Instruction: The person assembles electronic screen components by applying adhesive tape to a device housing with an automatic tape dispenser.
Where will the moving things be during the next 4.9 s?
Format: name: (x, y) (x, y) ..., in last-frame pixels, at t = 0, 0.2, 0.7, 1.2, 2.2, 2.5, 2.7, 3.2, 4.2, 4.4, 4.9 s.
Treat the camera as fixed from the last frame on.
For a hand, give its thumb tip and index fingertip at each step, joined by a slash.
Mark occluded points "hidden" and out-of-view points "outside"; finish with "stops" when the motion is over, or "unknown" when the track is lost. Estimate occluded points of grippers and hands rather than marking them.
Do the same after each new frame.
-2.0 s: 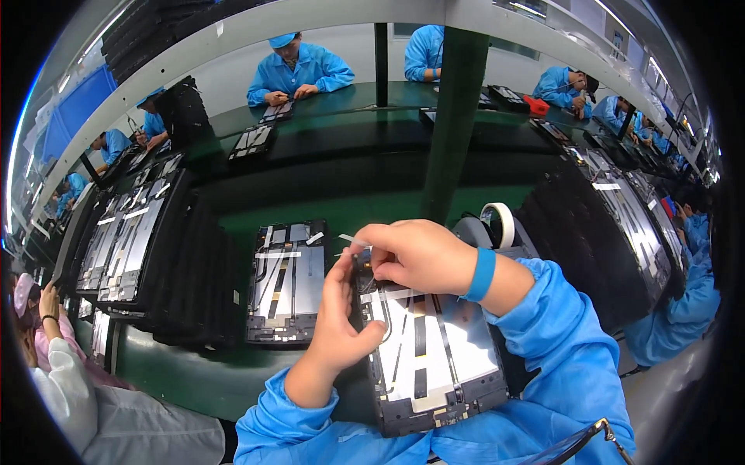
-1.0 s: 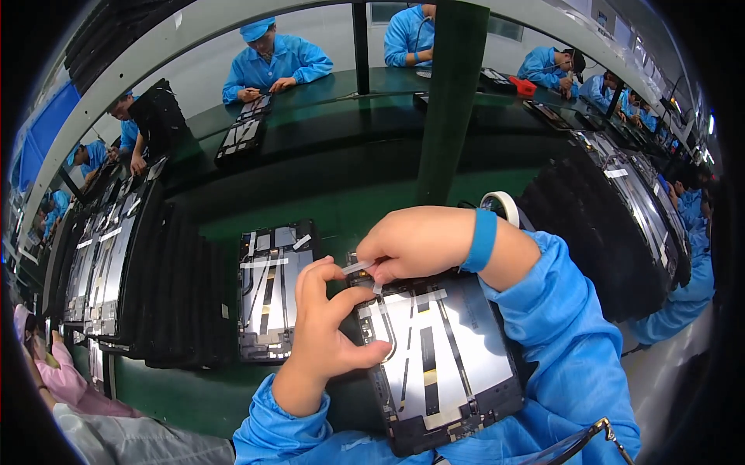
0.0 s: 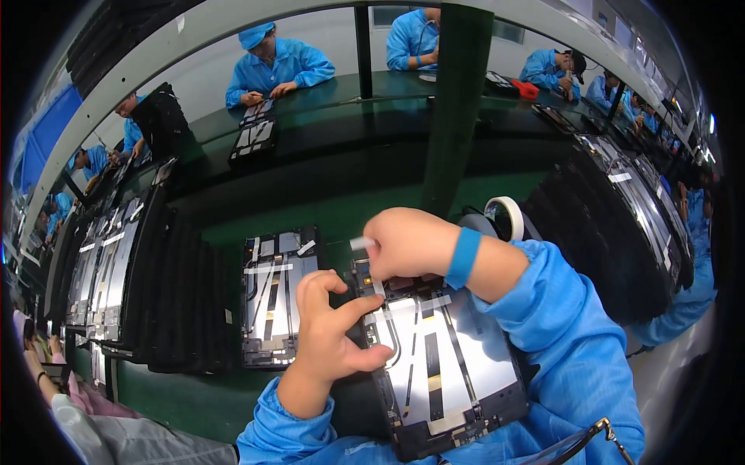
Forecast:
black and silver tablet housing: (441, 355) (443, 351) (445, 354) (445, 354) (426, 339) (416, 361) (415, 364) (447, 385) stops
short white tape strip: (362, 243) (363, 222) (346, 232) (398, 270) (485, 333) (475, 353) (477, 352) (478, 347) (464, 235) (439, 219) (399, 273)
left hand: (390, 350)/(374, 304) (388, 343)/(375, 299) (371, 298)/(364, 285) (370, 306)/(361, 281) (424, 383)/(401, 337) (387, 384)/(384, 351) (327, 422)/(322, 385) (376, 359)/(365, 327) (469, 307)/(469, 277) (455, 319)/(453, 300) (443, 330)/(452, 309)
right hand: (379, 279)/(382, 270) (388, 257)/(394, 243) (407, 275)/(393, 262) (393, 294)/(372, 279) (509, 364)/(476, 345) (505, 400)/(468, 363) (499, 395)/(475, 366) (507, 380)/(505, 368) (512, 281)/(511, 258) (497, 279)/(495, 247) (481, 306)/(465, 288)

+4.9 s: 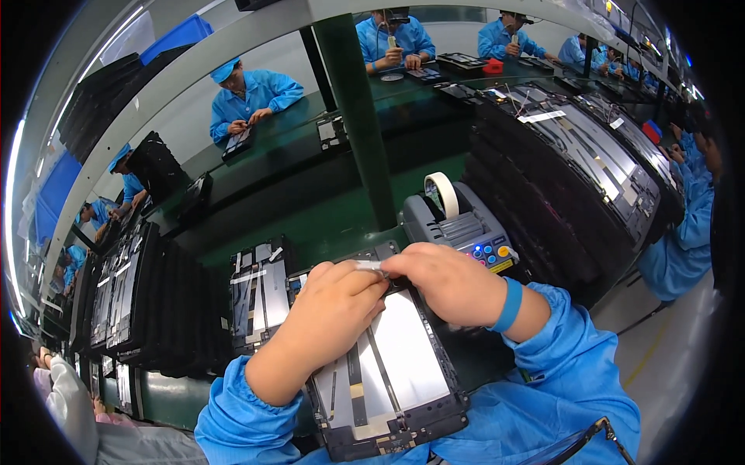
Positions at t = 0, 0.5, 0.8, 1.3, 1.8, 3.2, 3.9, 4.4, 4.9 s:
black and silver tablet housing: (380, 358) (380, 358) (380, 358) (380, 358) (380, 358) (252, 299) stops
short white tape strip: (369, 266) (370, 262) (381, 248) (386, 275) (394, 266) (269, 251) stops
short white tape strip: hidden hidden hidden hidden hidden (449, 329) (479, 294) (393, 401) (331, 391)
short white tape strip: hidden hidden hidden hidden hidden (458, 327) (486, 292) (434, 329) (329, 385)
left hand: (379, 307)/(385, 287) (378, 311)/(383, 284) (381, 318)/(379, 276) (373, 295)/(378, 273) (385, 288)/(378, 274) (226, 341)/(220, 305) (230, 335)/(222, 308) (392, 424)/(376, 393) (353, 394)/(339, 374)
right hand: (415, 281)/(387, 265) (412, 284)/(387, 263) (410, 273)/(396, 254) (387, 267)/(399, 266) (391, 263)/(399, 245) (389, 413)/(353, 364) (494, 292)/(487, 298) (412, 400)/(413, 394) (367, 377)/(367, 366)

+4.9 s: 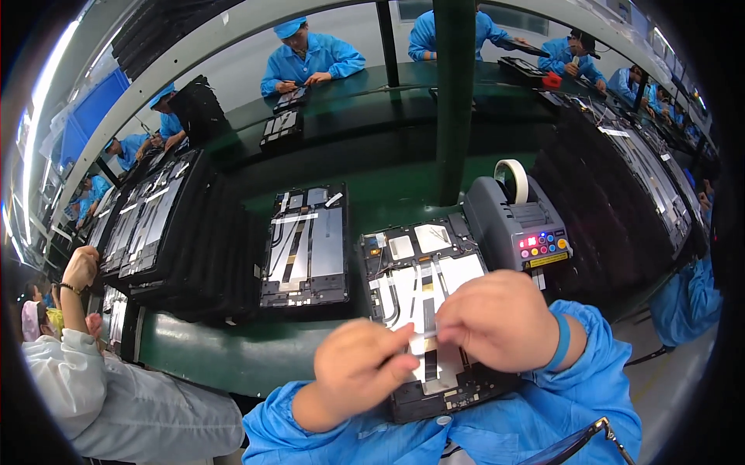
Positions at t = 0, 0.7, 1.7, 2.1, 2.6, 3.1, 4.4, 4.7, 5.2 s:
short white tape strip: (421, 344) hidden (387, 265) (384, 262) (381, 259) (383, 260) hidden hidden hidden
short white tape strip: (426, 335) (349, 242) (371, 248) (373, 252) (369, 239) (373, 224) (472, 205) (439, 205) (448, 231)
left hand: (417, 356)/(412, 331) (374, 289)/(374, 279) (378, 292)/(378, 271) (377, 293)/(377, 273) (376, 292)/(376, 270) (376, 291)/(378, 269) (457, 263)/(472, 238) (444, 264)/(455, 247) (437, 264)/(443, 243)
right hand: (443, 337)/(447, 324) (379, 256)/(367, 241) (389, 258)/(388, 251) (393, 265)/(398, 252) (393, 265)/(392, 249) (384, 250)/(391, 241) (487, 225)/(488, 219) (458, 230)/(455, 209) (458, 226)/(455, 206)

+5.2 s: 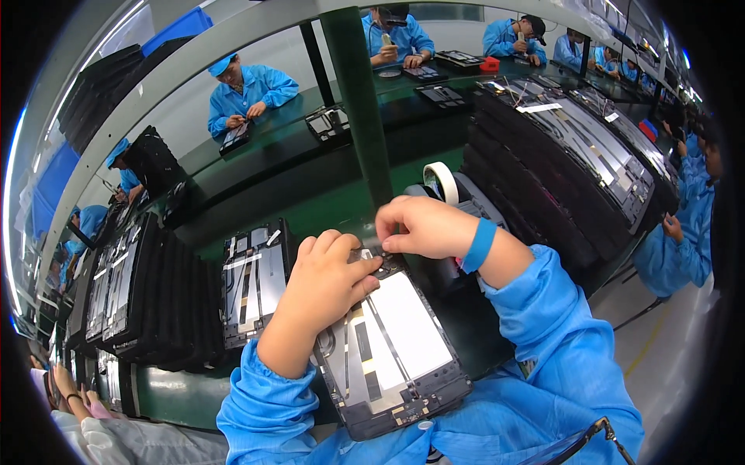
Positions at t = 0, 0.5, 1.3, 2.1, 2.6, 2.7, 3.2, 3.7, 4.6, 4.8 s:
black and silver tablet housing: (383, 341) (383, 341) (330, 338) (256, 280) stops
short white tape strip: (382, 249) (342, 241) (278, 227) stops
short white tape strip: hidden hidden (479, 284) (479, 284) (406, 367) (388, 383) (353, 374) (335, 344) (312, 299) (314, 299)
short white tape strip: hidden hidden (487, 282) (487, 282) (435, 316) (422, 323) (350, 360) (301, 269) (295, 279) (304, 298)
left hand: (373, 284)/(375, 263) (377, 272)/(374, 263) (289, 384)/(253, 320) (227, 298)/(222, 277) (383, 390)/(373, 371) (391, 392)/(383, 381) (351, 380)/(343, 378) (319, 326)/(313, 311) (325, 330)/(319, 310) (324, 330)/(319, 310)
right hand: (387, 243)/(381, 224) (388, 267)/(403, 255) (395, 393)/(390, 297) (497, 295)/(503, 278) (421, 368)/(426, 368) (401, 391)/(406, 385) (362, 383)/(373, 375) (326, 305)/(313, 285) (318, 295)/(319, 281) (325, 305)/(328, 293)

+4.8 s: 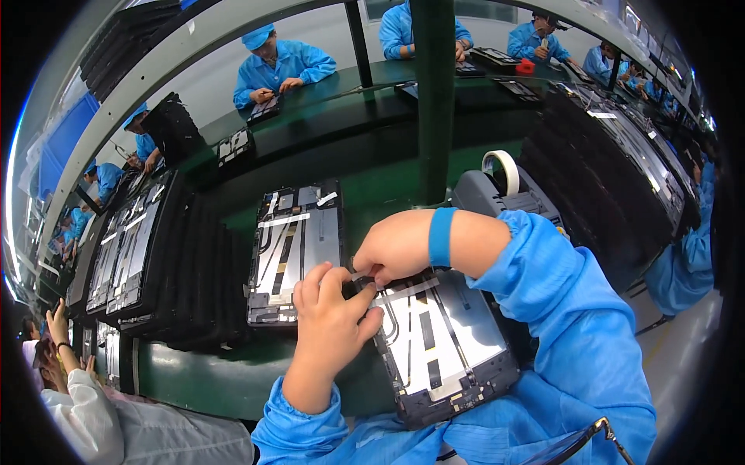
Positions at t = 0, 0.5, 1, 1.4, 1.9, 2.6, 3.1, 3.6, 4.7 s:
short white tape strip: (370, 278) (373, 279) (377, 280) (273, 188) stops
short white tape strip: (359, 276) (357, 260) (359, 230) (399, 265) (467, 327) (496, 298) (520, 277) (437, 265) hidden
left hand: (374, 313)/(371, 291) (375, 313)/(372, 292) (372, 313)/(371, 292) (379, 326)/(365, 307) (451, 342)/(449, 321) (417, 300)/(409, 262) (441, 305)/(453, 278) (438, 303)/(442, 274) (439, 272)/(430, 268)
right hand: (379, 285)/(382, 273) (382, 286)/(384, 269) (373, 274)/(381, 256) (391, 309)/(399, 306) (470, 335)/(468, 327) (481, 364)/(476, 310) (493, 344)/(508, 284) (468, 291)/(451, 262) (443, 261)/(444, 237)

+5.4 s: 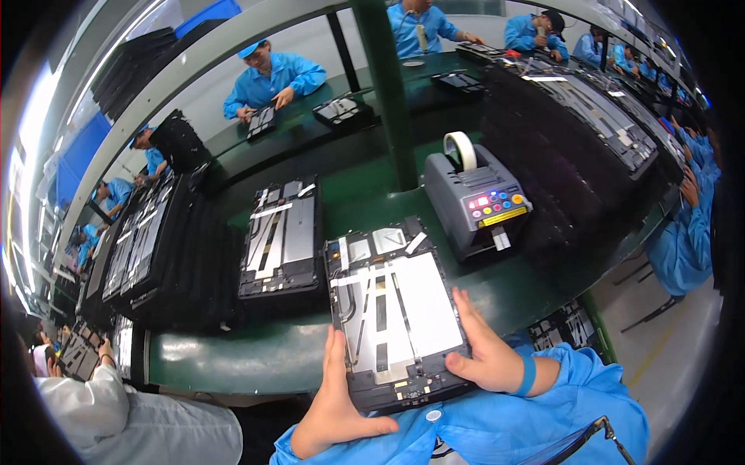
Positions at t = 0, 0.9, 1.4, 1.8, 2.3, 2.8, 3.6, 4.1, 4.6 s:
black and silver tablet housing: (393, 314) (275, 227) stops
black and silver tablet housing: hidden (393, 314) (415, 311) stops
short white tape strip: (498, 241) (498, 241) (492, 236) (463, 276) (404, 344) (338, 266) (348, 253) (357, 256) (351, 266)
short white tape strip: (505, 239) (505, 239) (498, 234) (469, 268) (410, 328) (342, 258) (346, 236) (352, 237) (343, 250)
left hand: (397, 428)/(337, 334) (259, 318)/(242, 296) (377, 347)/(355, 309) (406, 370)/(390, 327) (401, 356)/(397, 350) (366, 296)/(364, 290) stops
right hand: (437, 366)/(454, 296) (413, 274)/(397, 233) (496, 234)/(488, 248) (444, 354)/(448, 349) (414, 345)/(415, 334) (375, 275)/(353, 262) (370, 265)/(361, 249) (372, 264)/(365, 249) (372, 270)/(359, 258)

